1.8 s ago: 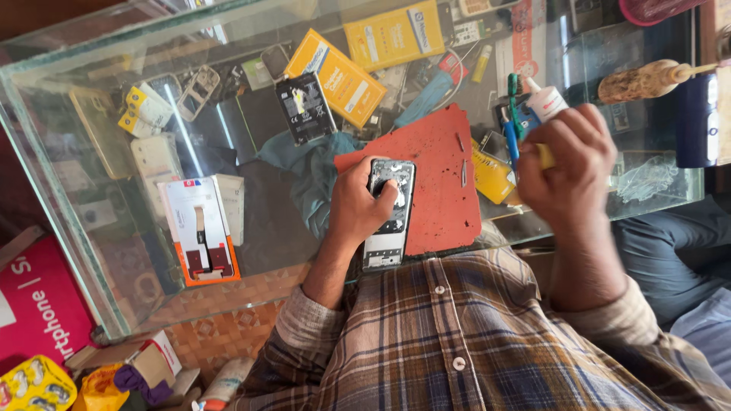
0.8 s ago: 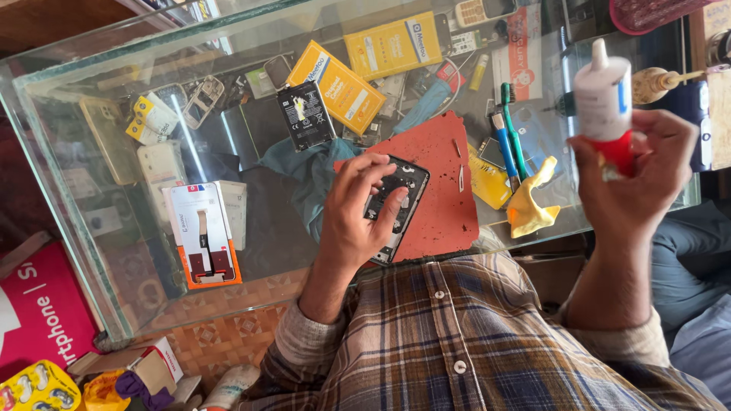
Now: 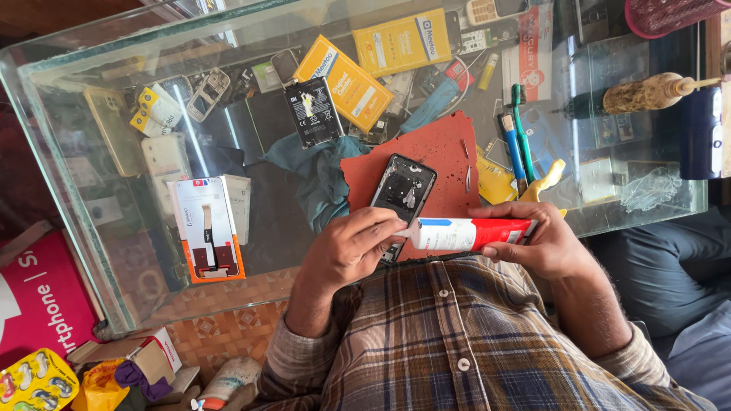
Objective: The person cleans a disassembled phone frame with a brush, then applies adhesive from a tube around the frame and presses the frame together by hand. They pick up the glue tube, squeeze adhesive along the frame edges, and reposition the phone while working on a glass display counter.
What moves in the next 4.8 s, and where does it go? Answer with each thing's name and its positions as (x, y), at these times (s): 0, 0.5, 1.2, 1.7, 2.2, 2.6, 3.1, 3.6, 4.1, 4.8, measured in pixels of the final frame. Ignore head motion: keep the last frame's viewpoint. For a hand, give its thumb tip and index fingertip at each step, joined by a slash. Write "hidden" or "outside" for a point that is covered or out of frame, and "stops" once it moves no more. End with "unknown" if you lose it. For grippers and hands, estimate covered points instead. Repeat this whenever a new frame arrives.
disassembled phone frame: (400, 205) (400, 205) (400, 205) (404, 211) (393, 219) stops
red and white glue tube: (471, 234) (461, 237) (479, 212) (494, 203) (461, 206) (437, 204) (437, 203) (437, 202) (438, 201) (448, 201)
small white glue cap: (402, 233) (385, 234) (312, 184) stops
left hand: (393, 240)/(399, 224) (387, 222)/(383, 231) (315, 190)/(309, 179) (424, 198)/(385, 157) (393, 184)/(387, 165) (396, 181)/(391, 168) stops
right hand: (489, 253)/(476, 214) (485, 257)/(469, 225) (490, 235)/(487, 203) (504, 227)/(504, 191) (465, 232)/(474, 188) (446, 229)/(449, 188) (447, 226)/(446, 185) (448, 224)/(447, 185) (446, 223)/(449, 184) (455, 224)/(459, 185)

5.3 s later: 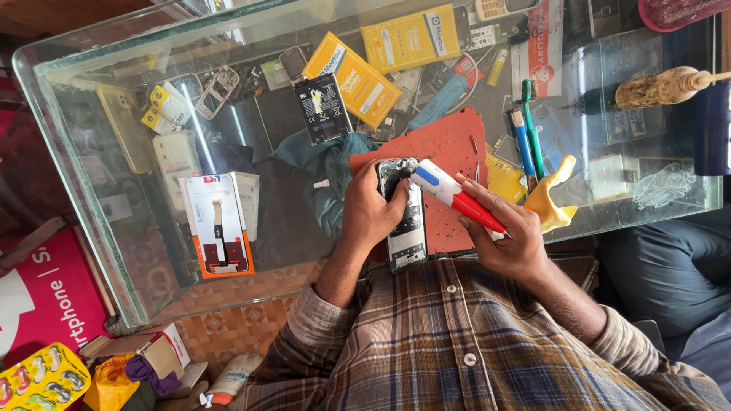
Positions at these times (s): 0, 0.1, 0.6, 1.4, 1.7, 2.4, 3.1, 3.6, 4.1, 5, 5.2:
disassembled phone frame: (403, 216) (403, 216) (404, 216) (409, 213) (399, 207) (398, 211) (400, 211) (400, 211) (400, 211) (448, 267) (464, 303)
red and white glue tube: (456, 196) (456, 196) (457, 195) (521, 144) (519, 133) (504, 120) (511, 148) stops
tiny thin metal strip: (474, 144) (474, 144) (474, 144) (474, 144) (474, 144) (468, 178) (459, 221) (458, 220) (469, 216) (504, 192) (499, 210)
left hand: (407, 181)/(402, 167) (407, 181)/(402, 167) (407, 182)/(403, 166) (421, 177)/(390, 139) (408, 171)/(381, 140) (393, 168)/(377, 152) (449, 223)/(451, 213) (444, 229)/(447, 220) (399, 180)/(382, 168) (425, 204)/(413, 167) (441, 229)/(432, 187)
right hand: (462, 218)/(466, 180) (462, 217)/(466, 179) (463, 218)/(468, 179) (520, 169)/(516, 152) (517, 170)/(504, 145) (479, 152)/(485, 144) (469, 217)/(466, 213) (465, 222)/(469, 216) (485, 213)/(492, 209) (504, 189)/(507, 185) (509, 208)/(511, 204)

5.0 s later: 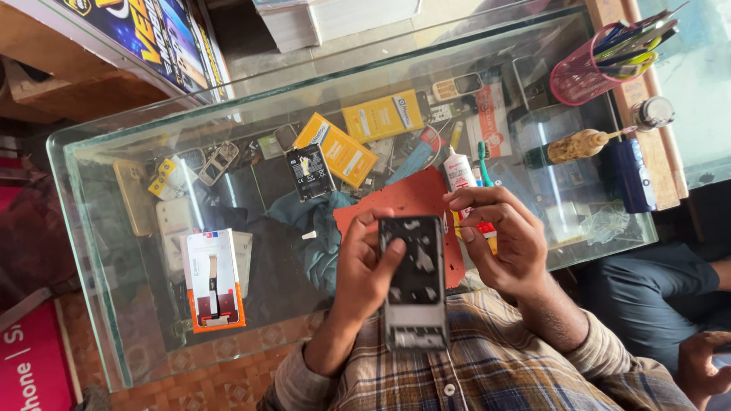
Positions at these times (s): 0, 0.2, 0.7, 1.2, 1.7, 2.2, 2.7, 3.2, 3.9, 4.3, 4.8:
disassembled phone frame: (413, 283) (424, 304) (418, 313) (416, 311) (416, 313) (418, 314) (424, 305) (422, 305) (423, 307) (422, 305) (413, 301)
tiny thin metal strip: (461, 226) (457, 240) (451, 255) (447, 258) (446, 260) (448, 265) hidden hidden hidden hidden hidden
left hand: (401, 245)/(389, 214) (415, 264)/(405, 228) (425, 281)/(428, 251) (427, 279)/(431, 257) (428, 278)/(433, 258) (430, 280)/(434, 264) (427, 285)/(429, 272) (428, 285)/(430, 269) (431, 293)/(431, 272) (443, 293)/(439, 271) (447, 292)/(440, 272)
right hand: (463, 224)/(464, 221) (467, 238)/(466, 234) (454, 261)/(463, 252) (456, 259)/(460, 257) (452, 260)/(459, 258) (455, 267)/(464, 260) (464, 280)/(461, 259) (461, 272)/(469, 256) (463, 279)/(469, 263) (460, 279)/(473, 263) (457, 284)/(471, 272)

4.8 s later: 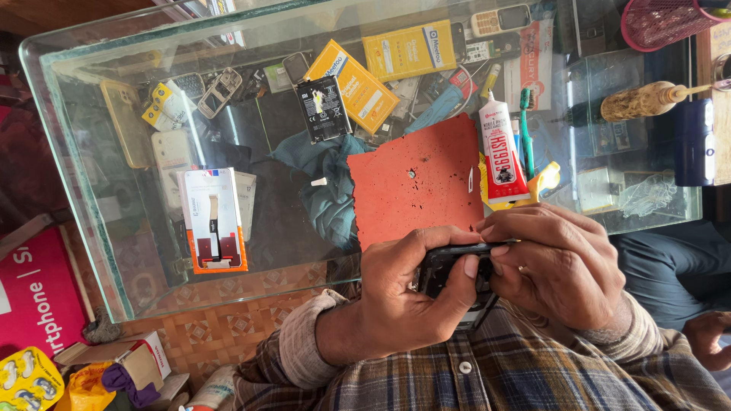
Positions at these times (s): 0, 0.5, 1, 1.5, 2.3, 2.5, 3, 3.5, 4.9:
disassembled phone frame: (457, 282) (459, 284) (478, 288) (466, 285) (479, 283) stops
right hand: (487, 254)/(507, 243) (489, 256)/(512, 246) (500, 256)/(517, 240) (496, 250)/(514, 242) (505, 259)/(509, 242) (502, 252)/(508, 235) (499, 252)/(508, 236) (496, 257)/(510, 239) (530, 248)/(509, 233)

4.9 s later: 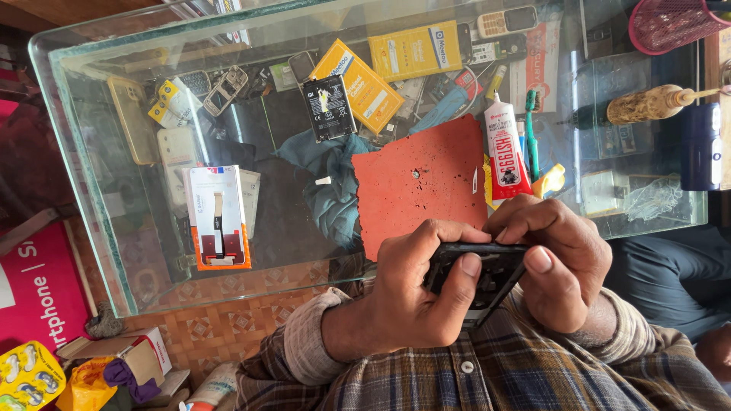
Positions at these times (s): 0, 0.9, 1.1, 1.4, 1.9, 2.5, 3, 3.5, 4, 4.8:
disassembled phone frame: (480, 280) (478, 280) (477, 281) (478, 279) (462, 265) (444, 248) (403, 213) stops
yellow cloth: (548, 182) (548, 182) (548, 182) (548, 182) (548, 182) (548, 182) (548, 182) (578, 188) (416, 175) (425, 185)
left hand: (476, 259)/(475, 239) (472, 255)/(474, 238) (471, 253)/(472, 239) (470, 255)/(474, 234) (463, 230)/(465, 217) (441, 212)/(440, 186) (406, 172)/(405, 165) (408, 170)/(404, 164) (407, 173)/(406, 164) (411, 172)/(409, 167)
right hand: (533, 250)/(513, 234) (495, 244)/(509, 232) (496, 243)/(508, 231) (499, 243)/(506, 230) (493, 226)/(493, 209) (485, 182)/(467, 176) (552, 185)/(560, 185) (570, 198)/(582, 208) (419, 189)/(412, 167) (432, 185)/(426, 169)

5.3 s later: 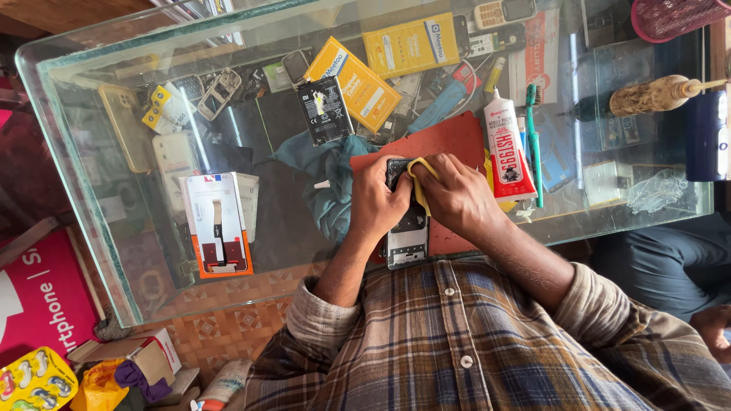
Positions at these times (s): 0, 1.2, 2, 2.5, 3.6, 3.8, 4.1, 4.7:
disassembled phone frame: (407, 213) (406, 212) (407, 194) (406, 191) (403, 196) (398, 198) (399, 196) (402, 193)
red and white glue tube: (507, 146) (507, 146) (507, 146) (515, 149) (521, 135) (523, 137) (519, 139) (531, 161)
yellow cloth: (420, 182) (430, 184) (574, 159) (588, 158) stops
left hand: (408, 172)/(406, 164) (409, 170)/(406, 164) (400, 161)/(394, 148) (391, 161)/(387, 151) (398, 169)/(391, 151) (393, 172)/(387, 155) (397, 169)/(387, 144) (399, 167)/(383, 134)
right hand: (423, 185)/(416, 169) (433, 183)/(432, 163) (570, 163)/(581, 148) (488, 173)/(522, 133) (487, 172)/(499, 170) (495, 168)/(500, 166) (508, 157)/(539, 136) (546, 167)/(552, 146)

